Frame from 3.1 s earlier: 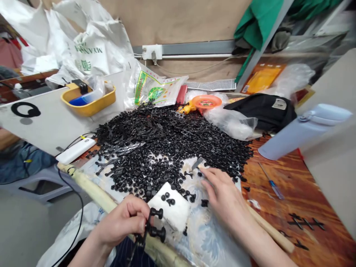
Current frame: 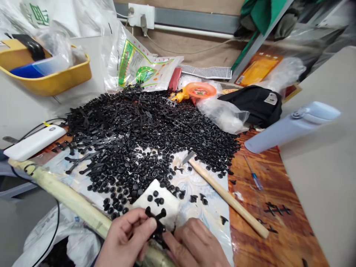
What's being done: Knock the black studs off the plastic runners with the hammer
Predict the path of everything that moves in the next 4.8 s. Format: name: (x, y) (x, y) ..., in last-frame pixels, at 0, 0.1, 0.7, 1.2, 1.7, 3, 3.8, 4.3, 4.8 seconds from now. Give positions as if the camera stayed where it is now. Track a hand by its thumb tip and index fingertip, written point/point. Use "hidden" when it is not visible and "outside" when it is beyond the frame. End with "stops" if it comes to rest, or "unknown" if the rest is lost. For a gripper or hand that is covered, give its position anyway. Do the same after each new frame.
wooden-handled hammer: (224, 193) (224, 193) (224, 193) (224, 193) (224, 193) (220, 187) (216, 187) (212, 188) (196, 219)
black plastic runner with studs: (157, 228) (155, 234) (152, 233) (153, 234) (150, 229) (148, 224) (147, 220) (146, 221) (154, 223)
left hand: (159, 216)/(150, 229) (155, 218)/(147, 235) (154, 218)/(141, 237) (152, 216)/(142, 237) (150, 213)/(142, 237) (153, 211)/(144, 232) (163, 210)/(145, 230) (160, 209)/(144, 229) (154, 213)/(144, 230)
right hand: (169, 241)/(163, 235) outside/(161, 248) (157, 199)/(156, 202) (164, 188)/(164, 194) (160, 205)/(158, 203) (204, 175)/(203, 174) (207, 180)/(201, 182) (207, 184)/(199, 188) (203, 236)/(191, 209)

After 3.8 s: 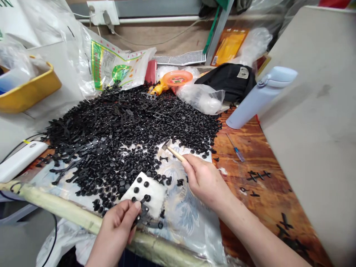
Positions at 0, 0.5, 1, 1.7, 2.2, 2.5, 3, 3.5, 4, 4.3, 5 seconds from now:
wooden-handled hammer: (192, 168) (186, 169) (175, 200) (170, 203) (162, 192) (161, 189) (168, 204) (169, 204) (170, 204) (170, 204) (166, 200)
black plastic runner with studs: (144, 214) (144, 213) (143, 215) (143, 215) (148, 233) (143, 225) (115, 213) (119, 207) (117, 205) (118, 205) (118, 208)
left hand: (144, 199)/(131, 221) (143, 199)/(131, 221) (140, 205)/(132, 222) (140, 203)/(130, 220) (149, 217)/(136, 236) (128, 232)/(145, 210) (122, 197)/(117, 205) (127, 193)/(124, 202) (130, 190)/(116, 204) (130, 191)/(116, 205) (130, 192)/(119, 206)
right hand: (184, 163)/(181, 166) (182, 166)/(178, 172) (182, 214)/(169, 192) (181, 217)/(163, 194) (150, 206)/(153, 203) (142, 201)/(150, 203) (173, 208)/(167, 207) unknown

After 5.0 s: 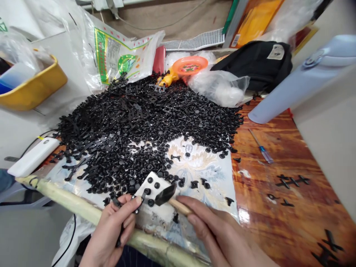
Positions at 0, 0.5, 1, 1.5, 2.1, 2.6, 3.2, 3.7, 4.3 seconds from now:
wooden-handled hammer: (181, 208) (182, 198) (167, 198) (171, 192) (171, 196) (154, 198) (151, 204) (155, 196) (173, 185)
right hand: (191, 217)/(175, 198) (190, 204)/(175, 189) (178, 203)/(161, 186) (181, 195)/(166, 179) (179, 200)/(163, 185) (175, 205)/(154, 186) (176, 205)/(154, 184) (169, 199)/(151, 187) (181, 188)/(162, 176)

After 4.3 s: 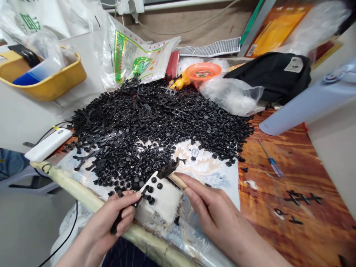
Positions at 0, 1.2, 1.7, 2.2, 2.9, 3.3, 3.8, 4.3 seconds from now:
wooden-handled hammer: (181, 184) (216, 184) (216, 184) (215, 179) (218, 186) (218, 186) (222, 182) (207, 164)
black plastic runner with studs: (128, 203) (135, 208) (121, 207) (137, 195) (124, 199) (129, 202) (134, 205) (140, 208)
left hand: (142, 192)/(128, 203) (133, 200)/(132, 208) (126, 196)/(123, 200) (139, 187)/(135, 195) (129, 193)/(122, 205) (137, 190)/(126, 209) (143, 195)/(128, 214) (149, 198)/(137, 211)
right hand: (187, 189)/(169, 176) (156, 204)/(145, 199) (137, 238)/(148, 242) (226, 189)/(219, 185) (187, 189)/(184, 199) (166, 190)/(161, 189) (200, 164)/(198, 165) (202, 163)/(199, 167)

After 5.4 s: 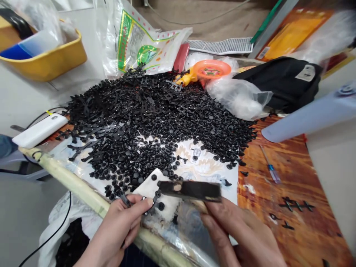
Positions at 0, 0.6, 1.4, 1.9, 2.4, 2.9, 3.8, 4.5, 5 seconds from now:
wooden-handled hammer: (201, 206) (178, 202) (191, 189) (190, 187) (192, 199) (193, 199) (193, 198) (194, 198) (201, 193)
black plastic runner with studs: (139, 206) (137, 206) (160, 223) (141, 204) (144, 199) (144, 201) (144, 199) (145, 199) (143, 202)
left hand: (152, 196)/(139, 210) (152, 195)/(139, 209) (165, 245)/(153, 210) (150, 195)/(145, 212) (153, 190)/(146, 205) (154, 192)/(146, 208) (156, 192)/(148, 205) (156, 193)/(148, 207) (151, 192)/(147, 208)
right hand: (204, 215)/(192, 184) (190, 214)/(172, 190) (166, 183)/(172, 187) (189, 192)/(188, 204) (197, 208)/(189, 210) (197, 207)/(189, 209) (197, 207)/(188, 209) (200, 207)/(189, 208) (198, 204)/(188, 172)

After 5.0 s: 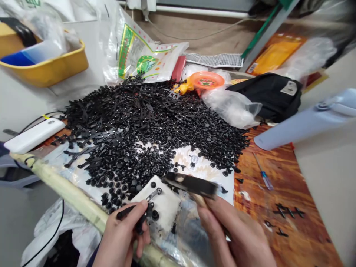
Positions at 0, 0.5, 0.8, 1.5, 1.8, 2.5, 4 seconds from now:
wooden-handled hammer: (200, 202) (173, 203) (191, 198) (163, 193) (178, 196) (190, 210) (190, 207)
black plastic runner with studs: (141, 211) (140, 213) (133, 204) (140, 220) (154, 234) (141, 226) (146, 220)
left hand: (150, 200)/(145, 218) (151, 198)/(148, 211) (146, 202)/(141, 201) (142, 207)/(134, 230) (162, 227)/(149, 246) (147, 216)/(142, 225) (158, 212)/(149, 220)
right hand: (197, 212)/(187, 180) (185, 214)/(171, 190) (193, 207)/(182, 189) (164, 200)/(162, 203) (162, 205)/(160, 200) (194, 213)/(186, 217) (196, 214)/(189, 220)

